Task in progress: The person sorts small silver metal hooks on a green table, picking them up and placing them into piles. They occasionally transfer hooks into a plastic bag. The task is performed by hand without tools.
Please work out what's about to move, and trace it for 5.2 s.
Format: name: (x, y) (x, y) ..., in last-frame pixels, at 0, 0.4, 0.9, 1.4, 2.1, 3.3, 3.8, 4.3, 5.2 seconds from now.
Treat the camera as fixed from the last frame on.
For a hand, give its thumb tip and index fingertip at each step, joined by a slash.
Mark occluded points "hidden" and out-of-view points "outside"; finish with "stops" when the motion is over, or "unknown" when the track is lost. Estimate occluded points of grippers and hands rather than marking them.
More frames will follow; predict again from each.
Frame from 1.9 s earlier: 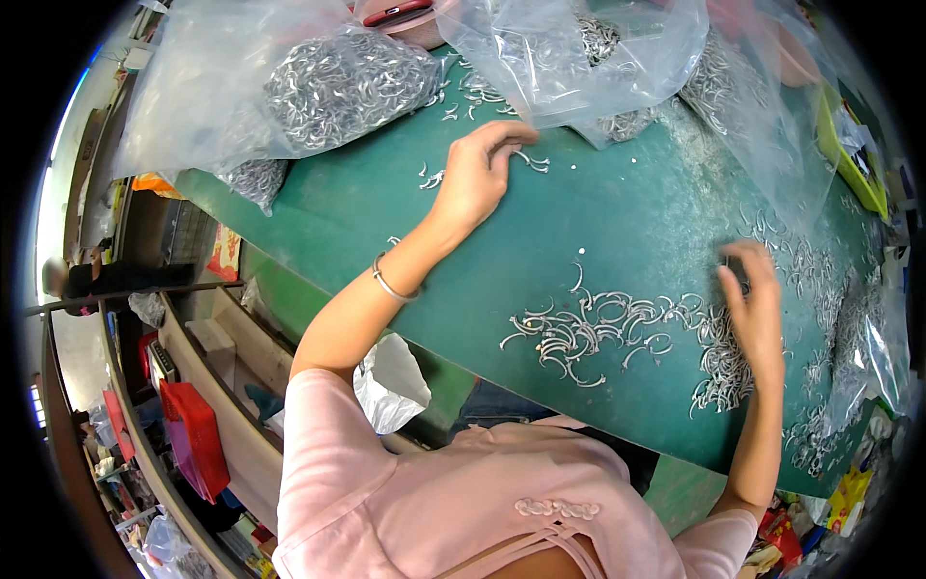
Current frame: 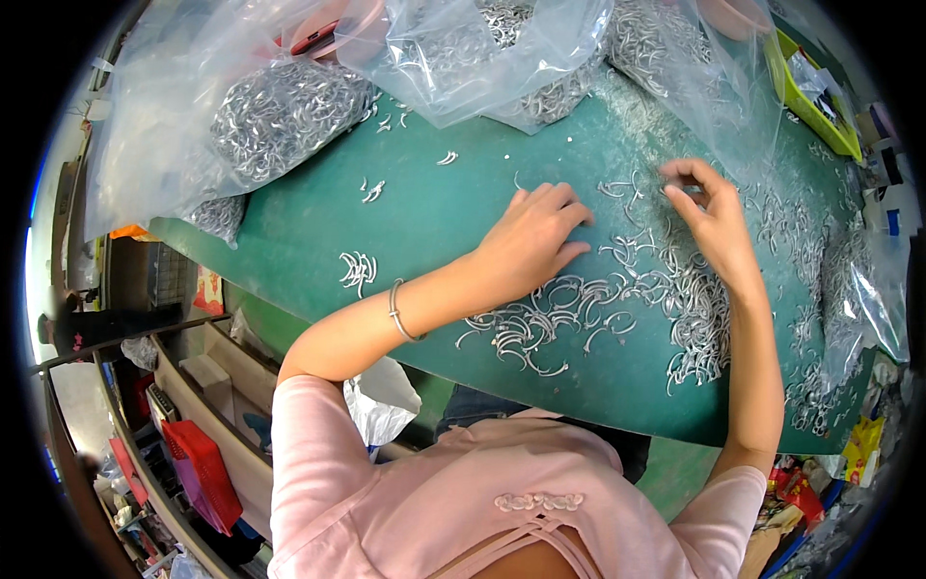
small dull grey metal hook: hidden hidden (582, 253) (288, 200) (300, 204) stops
silver hook with ball tip: (517, 179) (517, 179) (517, 179) (517, 179) (535, 188) (521, 171) (521, 171) (521, 171) hidden
left hand: (579, 249)/(588, 223) (588, 218)/(598, 190) (575, 272)/(574, 250) (295, 209)/(287, 206) (529, 197)/(533, 181) (598, 257)/(612, 241) (633, 276)/(648, 249) (630, 250)/(635, 244) (523, 183)/(535, 153)
right hand: (667, 190)/(663, 171) (648, 236)/(658, 225) (599, 254)/(597, 245) (630, 257)/(628, 221) (594, 226)/(596, 203) (713, 241)/(714, 236) (690, 251)/(682, 250) (646, 253)/(639, 238) (602, 218)/(603, 209)

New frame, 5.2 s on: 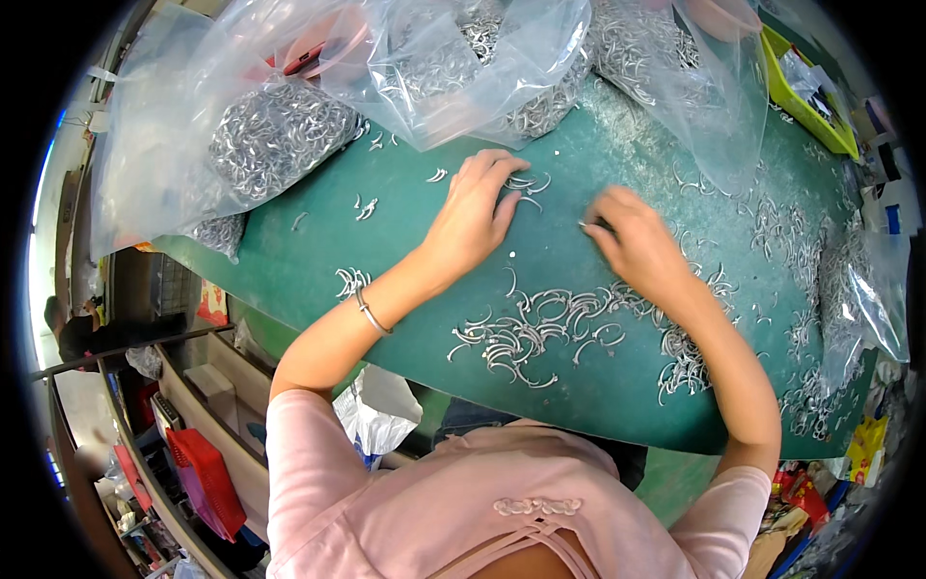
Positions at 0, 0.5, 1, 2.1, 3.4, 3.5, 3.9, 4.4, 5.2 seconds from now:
left hand: (513, 198)/(525, 167) (541, 214)/(549, 181) (504, 277)/(521, 263) (487, 323)/(483, 309) (489, 318)/(497, 289) (481, 339)/(490, 311) (477, 344)/(479, 318) (462, 359)/(461, 324) (498, 292)/(503, 255)
right hand: (593, 230)/(593, 221) (655, 249)/(654, 223) (671, 284)/(673, 256) (552, 314)/(543, 294) (546, 290)/(544, 272) (546, 311)/(540, 297) (554, 303)/(546, 300) (504, 319)/(501, 308) (570, 280)/(561, 250)

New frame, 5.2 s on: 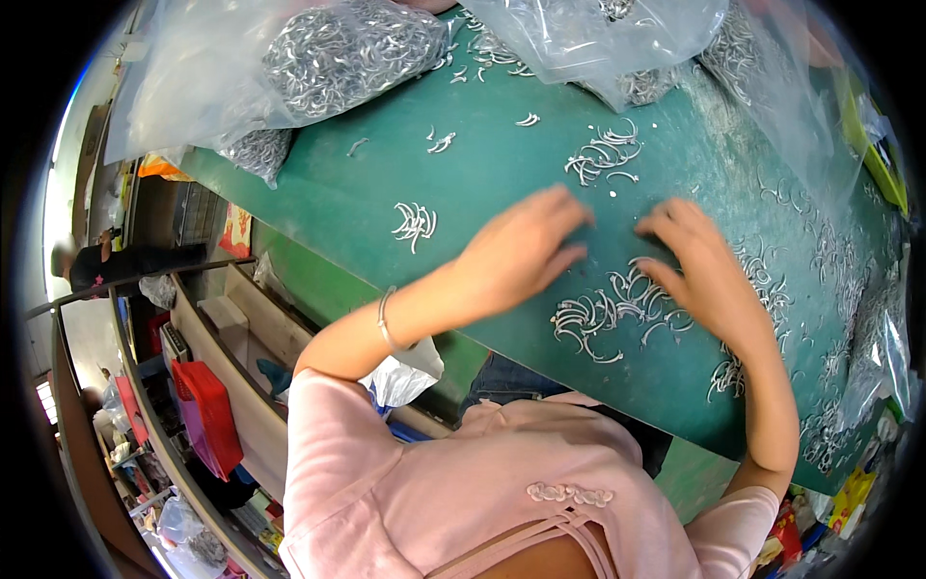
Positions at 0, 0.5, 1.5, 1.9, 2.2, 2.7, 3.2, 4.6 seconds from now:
bunch of silver metal hooks: hidden hidden hidden (551, 292) (575, 239) (586, 177) hidden hidden
left hand: (575, 255)/(589, 216) (576, 329)/(595, 298) (541, 315)/(564, 297) (538, 301)/(555, 287) (567, 249)/(578, 234) (541, 296)/(549, 265) (533, 322)/(541, 300) (531, 298)/(529, 288)
right hand: (649, 257)/(647, 225) (648, 330)/(654, 295) (629, 323)/(626, 307) (636, 323)/(635, 309) (630, 259)/(626, 244) (635, 274)/(635, 248) (601, 304)/(600, 290) (581, 291)/(579, 286)

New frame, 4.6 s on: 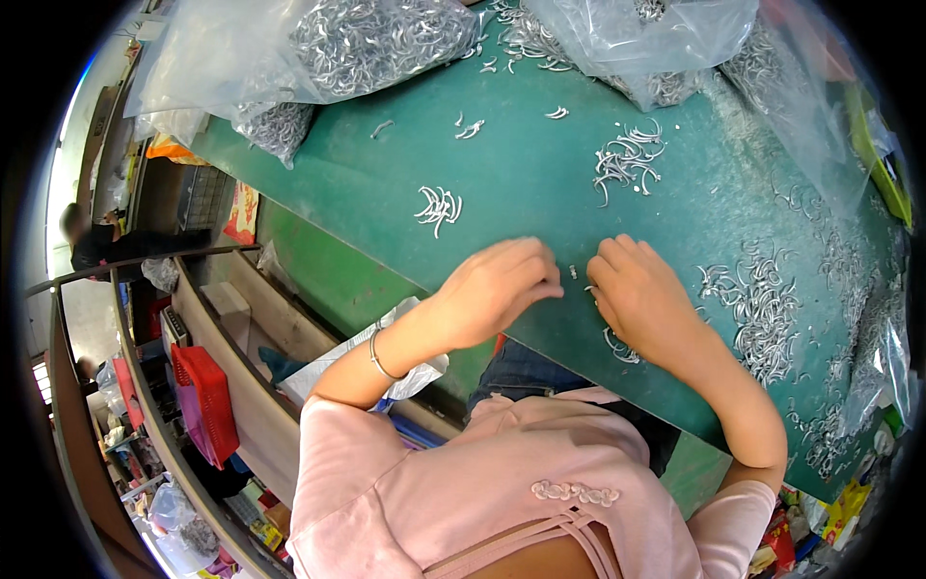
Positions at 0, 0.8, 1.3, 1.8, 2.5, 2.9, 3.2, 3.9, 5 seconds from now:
curved silver metal hook: hidden hidden (633, 187) (561, 231) (473, 236) stops
left hand: (552, 289)/(552, 279) (561, 280)/(567, 260) (569, 279)/(570, 268) (471, 341)/(475, 334) (455, 233)/(462, 221) (507, 52)/(515, 39) (709, 307)/(753, 307) unknown
right hand: (601, 284)/(600, 280) (662, 246)/(663, 227) (636, 203)/(647, 192) (574, 244)/(583, 234) (613, 302)/(613, 287) (649, 347)/(652, 329) (660, 358)/(662, 338) (702, 383)/(708, 363) (740, 279)/(739, 272)

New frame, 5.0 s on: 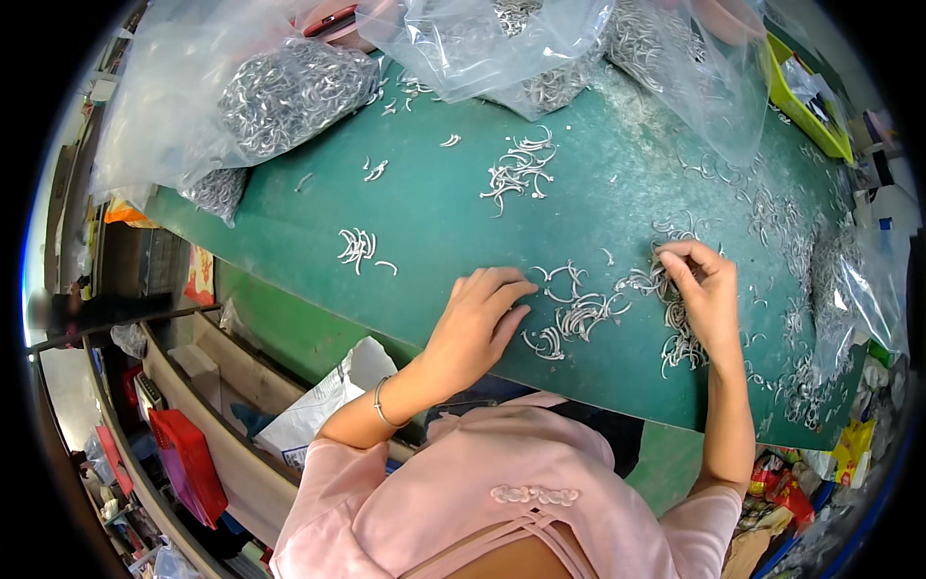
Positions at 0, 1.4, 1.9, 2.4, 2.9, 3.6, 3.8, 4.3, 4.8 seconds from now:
left hand: (519, 312)/(533, 288) (594, 267)/(610, 253) (588, 268)/(589, 265) (502, 220)/(508, 186) (504, 171)/(501, 159) (379, 262)/(369, 246) (416, 283)/(410, 256) (536, 291)/(547, 274) (550, 288)/(555, 269)
right hand: (659, 257)/(658, 251) (661, 271)/(666, 270) (652, 260)/(649, 248) (639, 275)/(643, 249) (608, 266)/(612, 257) (596, 288)/(594, 254) (601, 283)/(604, 252) (585, 293)/(588, 271) (590, 277)/(592, 261)

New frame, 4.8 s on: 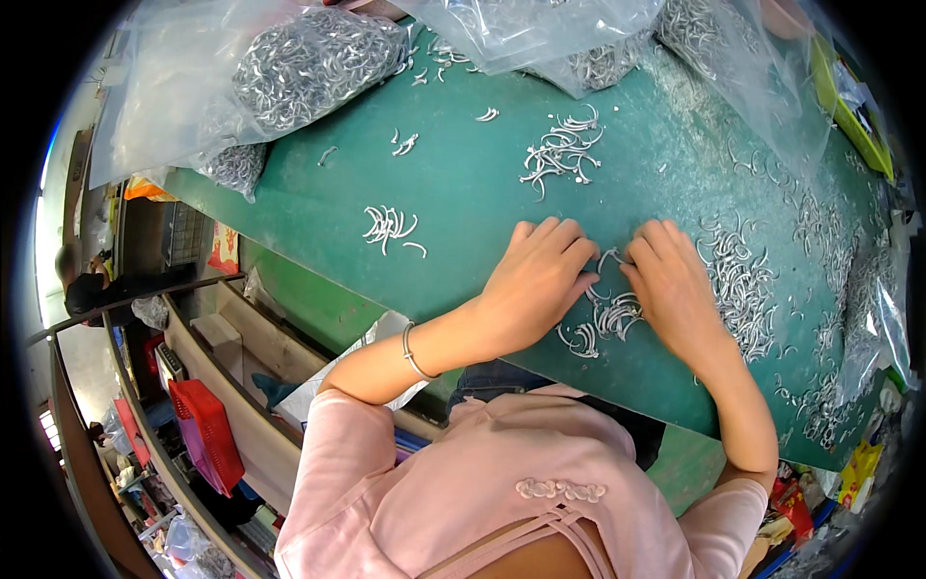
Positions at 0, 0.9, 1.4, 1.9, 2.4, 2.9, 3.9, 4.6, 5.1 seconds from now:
handful of silver metal hooks: hidden hidden hidden hidden hidden (596, 315) hidden (551, 329) (551, 391)
left hand: (586, 280)/(593, 260) (555, 299)/(568, 276) (563, 282)/(573, 247) (416, 240)/(418, 225) (569, 284)/(587, 270) (596, 286)/(622, 292) (552, 319)/(561, 304) (555, 341)/(550, 332) (553, 344)/(593, 366)
right hand: (628, 270)/(632, 254) (588, 289)/(592, 273) (582, 276)/(587, 260) (643, 319)/(645, 295) (632, 320)/(636, 282) (656, 312)/(659, 301) (630, 326)/(637, 305) (620, 337)/(621, 322) (581, 383)/(574, 368)

